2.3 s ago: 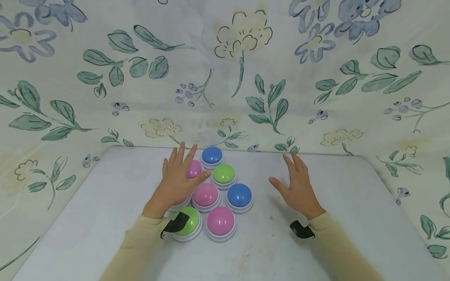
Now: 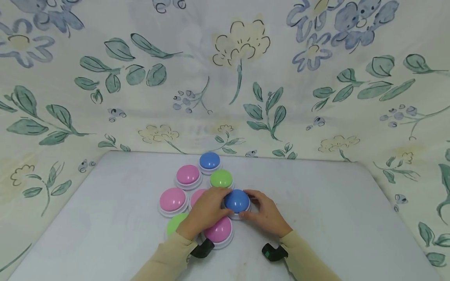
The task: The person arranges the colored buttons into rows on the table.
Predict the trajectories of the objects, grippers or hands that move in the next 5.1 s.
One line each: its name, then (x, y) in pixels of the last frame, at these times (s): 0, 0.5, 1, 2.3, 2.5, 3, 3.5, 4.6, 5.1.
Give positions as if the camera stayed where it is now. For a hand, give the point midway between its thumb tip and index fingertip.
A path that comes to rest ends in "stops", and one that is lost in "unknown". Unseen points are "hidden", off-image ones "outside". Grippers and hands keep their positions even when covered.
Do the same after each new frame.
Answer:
blue dome button: (238, 202) (241, 200) (254, 195) (287, 181) (290, 179) (299, 177) (300, 180) stops
left hand: (221, 200) (225, 197) (237, 192) (269, 177) (273, 176) (283, 174) (283, 177) (275, 175) (256, 170)
right hand: (229, 200) (233, 198) (245, 193) (277, 180) (282, 179) (292, 176) (292, 179) (296, 176) (282, 172)

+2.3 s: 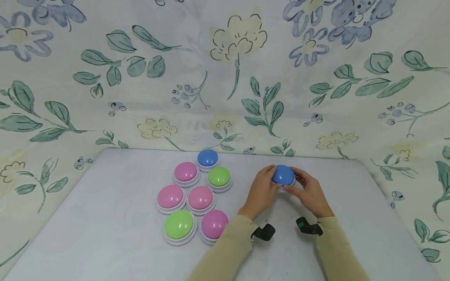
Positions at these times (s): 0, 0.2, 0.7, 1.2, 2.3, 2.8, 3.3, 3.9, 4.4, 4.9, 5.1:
blue dome button: (283, 176) (287, 175) (296, 173) (297, 177) stops
left hand: (266, 174) (270, 172) (280, 171) (280, 174) (272, 171) (253, 165) (230, 162) (207, 163) (203, 168) (204, 173) (204, 174)
right hand: (274, 176) (279, 175) (289, 173) (290, 176) (293, 173) (279, 168) (260, 166) (233, 169) (220, 170) (213, 174) (212, 175)

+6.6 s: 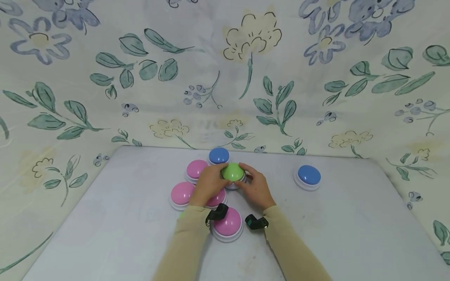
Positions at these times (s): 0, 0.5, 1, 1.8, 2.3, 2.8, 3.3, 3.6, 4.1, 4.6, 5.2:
green dome button: (233, 174) (234, 173) (240, 170) (258, 169) (268, 169) (275, 169) (280, 172) (282, 173) stops
left hand: (218, 172) (219, 171) (225, 169) (242, 169) (252, 169) (259, 170) (264, 172) (266, 174) stops
right hand: (226, 172) (227, 171) (232, 169) (248, 169) (258, 168) (265, 169) (270, 171) (272, 172) stops

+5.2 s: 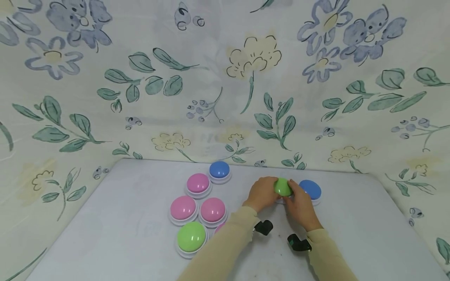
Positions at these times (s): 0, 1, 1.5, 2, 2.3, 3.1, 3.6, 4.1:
left hand: (268, 188) (235, 176) (218, 173) (207, 169) (203, 168) (206, 168) (206, 168) (209, 166)
right hand: (275, 187) (255, 182) (241, 179) (230, 174) (224, 172) (214, 169) (213, 168) (216, 166)

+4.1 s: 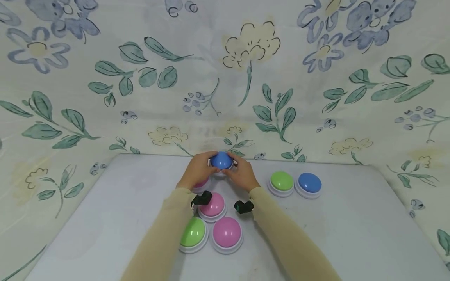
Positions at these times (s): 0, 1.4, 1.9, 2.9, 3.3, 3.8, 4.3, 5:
blue dome button: (222, 162) (235, 168) (241, 170) (250, 174) (252, 176) stops
left hand: (207, 160) (221, 166) (226, 168) (235, 172) stops
right hand: (215, 160) (227, 166) (232, 168) (241, 172) (244, 174) (246, 176) (247, 177) (244, 174)

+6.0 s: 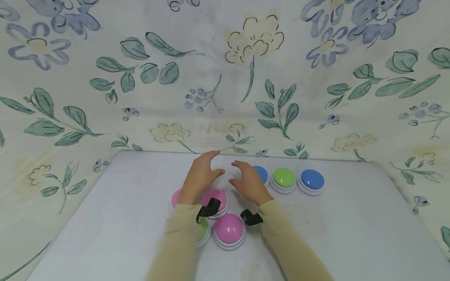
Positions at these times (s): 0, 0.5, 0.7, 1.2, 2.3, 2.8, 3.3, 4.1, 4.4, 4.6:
pink dome button: (200, 176) (200, 176) (200, 176) (200, 176) (200, 176) (200, 175) (200, 173) (206, 172) (208, 172) (210, 172)
left hand: (210, 161) (195, 160) (190, 161) (185, 165) (185, 173) (184, 173) (184, 171) (190, 170) stops
right hand: (220, 170) (210, 165) (206, 164) (197, 167) (193, 173) (193, 173) (193, 171) (199, 170) stops

